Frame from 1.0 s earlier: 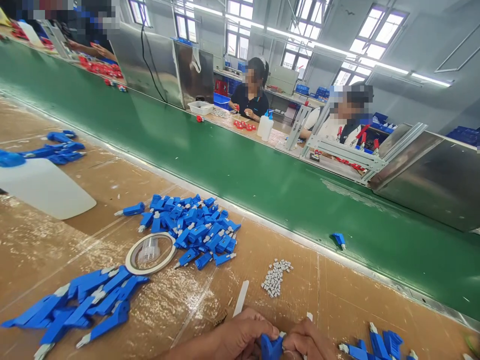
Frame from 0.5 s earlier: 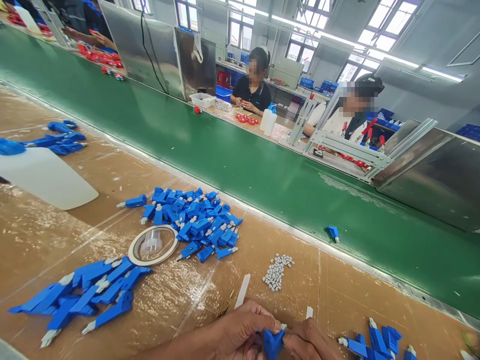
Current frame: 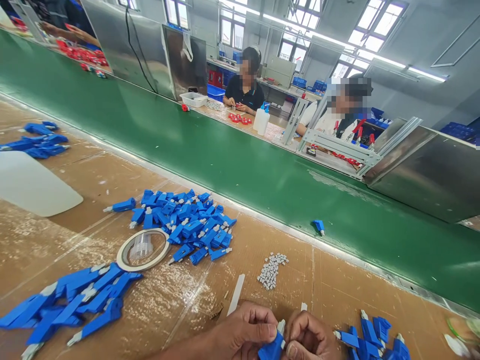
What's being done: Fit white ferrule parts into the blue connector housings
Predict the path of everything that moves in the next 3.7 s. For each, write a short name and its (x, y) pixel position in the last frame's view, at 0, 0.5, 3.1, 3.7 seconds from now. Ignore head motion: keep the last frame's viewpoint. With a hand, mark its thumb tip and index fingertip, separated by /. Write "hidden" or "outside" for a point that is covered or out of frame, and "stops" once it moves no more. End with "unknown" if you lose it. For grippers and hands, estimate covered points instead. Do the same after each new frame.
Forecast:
blue connector housing with white tip: (319, 227) (319, 227) (283, 213) (266, 306)
left hand: (278, 330)/(272, 336) (275, 335)/(270, 347) (289, 217)/(283, 214) (269, 299)/(266, 282)
right hand: (286, 351)/(289, 344) (280, 348)/(283, 346) outside/(269, 345) outside

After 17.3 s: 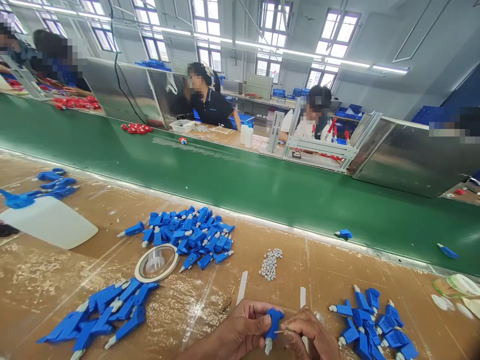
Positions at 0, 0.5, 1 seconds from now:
blue connector housing with white tip: (272, 326) (270, 325) (264, 303)
left hand: (276, 321)/(285, 319) (271, 315)/(282, 315) (263, 295)/(272, 289)

